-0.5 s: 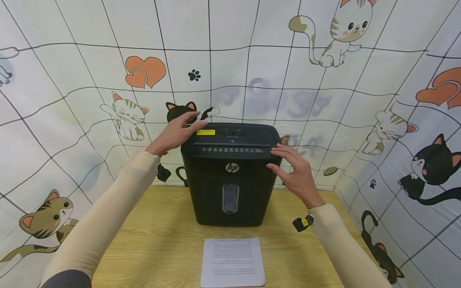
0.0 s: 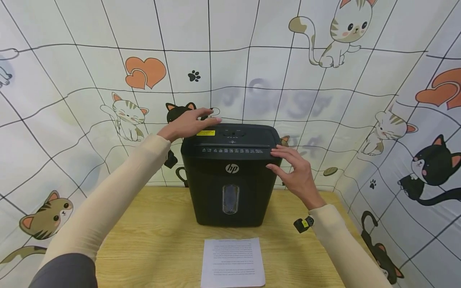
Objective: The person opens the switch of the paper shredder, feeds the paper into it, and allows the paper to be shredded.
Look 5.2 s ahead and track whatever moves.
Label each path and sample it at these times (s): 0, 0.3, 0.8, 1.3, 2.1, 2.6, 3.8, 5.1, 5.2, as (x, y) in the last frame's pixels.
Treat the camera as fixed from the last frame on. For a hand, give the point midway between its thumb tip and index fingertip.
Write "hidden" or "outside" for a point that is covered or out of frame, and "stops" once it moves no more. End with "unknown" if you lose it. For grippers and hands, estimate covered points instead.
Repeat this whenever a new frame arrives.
left hand: (219, 115) (227, 114) (235, 118) (233, 125) (233, 128) (232, 129) (239, 111) (207, 122) (205, 125)

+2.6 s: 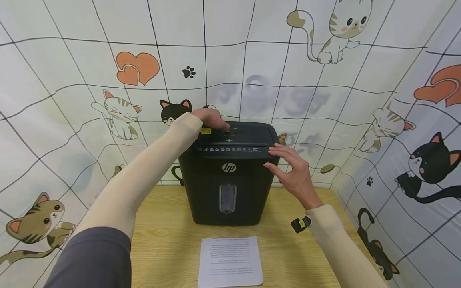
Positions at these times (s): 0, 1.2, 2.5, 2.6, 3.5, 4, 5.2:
left hand: (229, 127) (236, 108) (203, 120) (201, 124) (185, 159) unknown

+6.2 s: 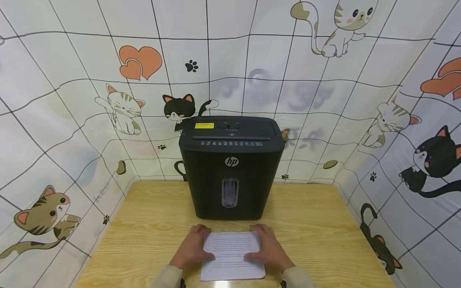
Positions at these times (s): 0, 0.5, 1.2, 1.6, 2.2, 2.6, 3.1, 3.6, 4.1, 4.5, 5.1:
printed white paper sheet: (233, 255) (233, 255) (233, 255) (233, 255) (235, 246) (236, 237) (236, 228) (237, 218) (237, 205) (236, 196) (238, 179)
left hand: (215, 244) (216, 246) (215, 249) (213, 246) (211, 234) (212, 226) (212, 218) (212, 207) (210, 194) (209, 183) (208, 166)
right hand: (250, 241) (251, 243) (252, 245) (257, 243) (261, 235) (264, 227) (265, 219) (266, 210) (267, 198) (268, 187) (271, 172)

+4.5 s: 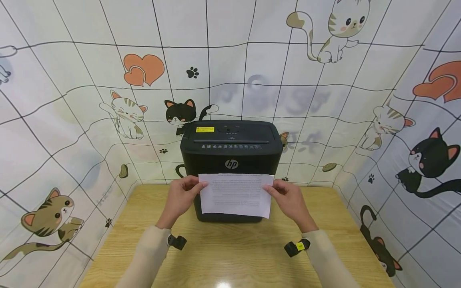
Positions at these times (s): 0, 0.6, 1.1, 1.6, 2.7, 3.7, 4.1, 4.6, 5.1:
printed white paper sheet: (236, 195) (237, 179) (238, 166) (237, 147) (233, 118) (232, 121) stops
left hand: (209, 184) (209, 168) (208, 153) (204, 134) (202, 104) (202, 110) stops
right hand: (267, 189) (270, 173) (272, 162) (272, 141) (268, 110) (264, 112) (263, 116) stops

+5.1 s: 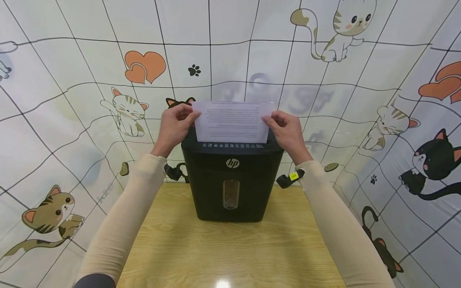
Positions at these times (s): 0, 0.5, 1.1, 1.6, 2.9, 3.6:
left hand: (202, 111) (204, 115) (204, 118) (204, 118) (204, 119) (204, 126)
right hand: (265, 118) (266, 122) (266, 123) (266, 124) (267, 126) (265, 130)

